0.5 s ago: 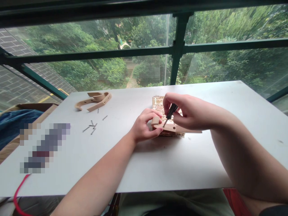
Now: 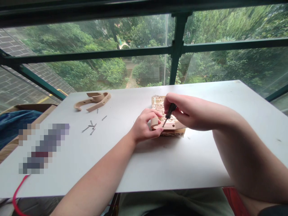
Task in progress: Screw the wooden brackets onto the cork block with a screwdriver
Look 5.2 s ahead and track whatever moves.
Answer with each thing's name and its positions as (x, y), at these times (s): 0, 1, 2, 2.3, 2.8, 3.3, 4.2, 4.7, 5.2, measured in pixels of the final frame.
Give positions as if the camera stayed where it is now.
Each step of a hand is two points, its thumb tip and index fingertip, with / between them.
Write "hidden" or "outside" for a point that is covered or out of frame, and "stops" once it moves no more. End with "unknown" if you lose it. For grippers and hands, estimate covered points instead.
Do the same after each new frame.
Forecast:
left hand: (161, 129)/(159, 125) (161, 130)/(160, 125) (162, 130)/(160, 125) (161, 130)/(160, 125) (162, 130)/(161, 124) (168, 125)/(163, 124) (166, 126)/(163, 125) (164, 131)/(162, 124) (165, 130)/(162, 124)
right hand: (177, 113)/(170, 114) (172, 112)/(175, 112) (171, 114)/(170, 111) (168, 114)/(172, 114) (167, 115)/(175, 115) (166, 114)/(175, 114) (176, 112)/(164, 114) (178, 111)/(165, 113) (173, 110)/(168, 109)

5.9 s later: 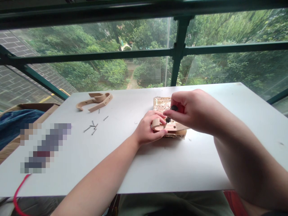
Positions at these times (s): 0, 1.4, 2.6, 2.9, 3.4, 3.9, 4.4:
cork block: (166, 110) (168, 120) (168, 119) (168, 119) (170, 119) (171, 120) (172, 120)
left hand: (166, 132)/(164, 125) (158, 132)/(162, 121) (165, 132)/(161, 126) (164, 132)/(163, 124) (167, 129)/(164, 121) stops
right hand: (168, 112)/(180, 113) (164, 109)/(182, 112) (163, 111)/(182, 114) (163, 111)/(181, 114) (162, 110)/(180, 115) (174, 116)/(162, 114) (175, 117)/(165, 118)

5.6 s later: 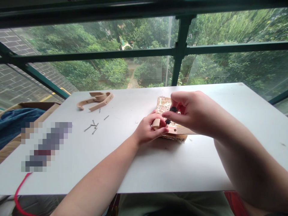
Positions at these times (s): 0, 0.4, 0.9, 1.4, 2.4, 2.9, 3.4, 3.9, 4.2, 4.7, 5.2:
right hand: (167, 114)/(183, 113) (173, 116)/(165, 112) (176, 118)/(164, 120) (174, 116)/(173, 118) (175, 120)/(162, 118) (171, 119)/(171, 115) (168, 117)/(182, 116) (176, 121)/(163, 119) (172, 118)/(161, 117) (171, 120)/(171, 118) (164, 118)/(179, 115)

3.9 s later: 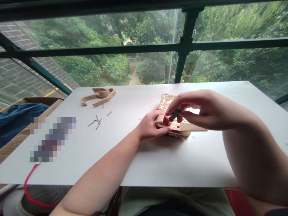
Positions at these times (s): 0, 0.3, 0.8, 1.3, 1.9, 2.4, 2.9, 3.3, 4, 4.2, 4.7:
cork block: (175, 119) (175, 119) (175, 119) (175, 119) (175, 119) (175, 119) (175, 119) (175, 119) (175, 119) (175, 119) (172, 113)
left hand: (170, 130)/(168, 123) (170, 131)/(168, 123) (170, 130)/(169, 121) (170, 130)/(170, 118) (171, 126)/(167, 123) (170, 125)/(167, 122) (166, 127)/(167, 124) (164, 128)/(167, 123) (169, 130)/(168, 122) (169, 130)/(166, 124) (171, 129)/(166, 124)
right hand: (182, 116)/(169, 114) (178, 114)/(167, 112) (177, 116)/(177, 114) (170, 113)/(185, 111) (182, 113)/(168, 113) (179, 111)/(177, 109) (173, 111)/(181, 109) (178, 121)/(167, 120) (181, 118)/(173, 117) (175, 119)/(179, 114) (174, 118)/(185, 114)

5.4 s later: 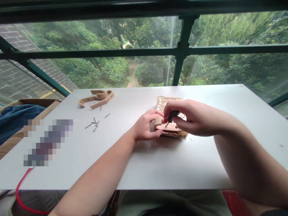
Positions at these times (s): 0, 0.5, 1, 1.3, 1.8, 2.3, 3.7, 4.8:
left hand: (162, 132)/(165, 124) (165, 132)/(166, 123) (164, 131)/(165, 122) (164, 131)/(164, 124) (164, 131)/(165, 124) (165, 131)/(164, 124) (166, 131)/(165, 123) (159, 128)/(164, 115)
right hand: (177, 121)/(167, 121) (169, 117)/(169, 117) (169, 122)/(161, 119) (179, 123)/(167, 122) (180, 117)/(165, 116) (179, 117)/(166, 116) (167, 116)/(182, 115) (173, 118)/(169, 117)

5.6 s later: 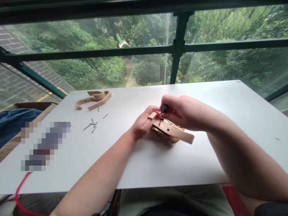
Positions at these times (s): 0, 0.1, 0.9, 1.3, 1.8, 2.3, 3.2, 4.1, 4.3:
small black screwdriver: (164, 111) (164, 111) (166, 112) (167, 111) (169, 111) (169, 111) (171, 110) (169, 112) (168, 112)
curved wooden bracket: (168, 130) (168, 130) (168, 130) (169, 129) (172, 125) stops
cork block: (170, 123) (170, 123) (170, 124) (171, 122) (171, 118) stops
left hand: (157, 118)/(161, 111) (157, 118)/(161, 112) (158, 129)/(159, 118) (161, 129)/(161, 119) (166, 128)/(159, 120) (167, 128)/(159, 121) (168, 124)/(163, 117) stops
right hand: (164, 115)/(167, 113) (162, 115)/(168, 112) (161, 113)/(176, 113) (165, 112)/(179, 111) (168, 113)/(165, 112) (168, 111)/(169, 112) (165, 110)/(173, 113) (175, 113)/(167, 112) (174, 111)/(169, 111)

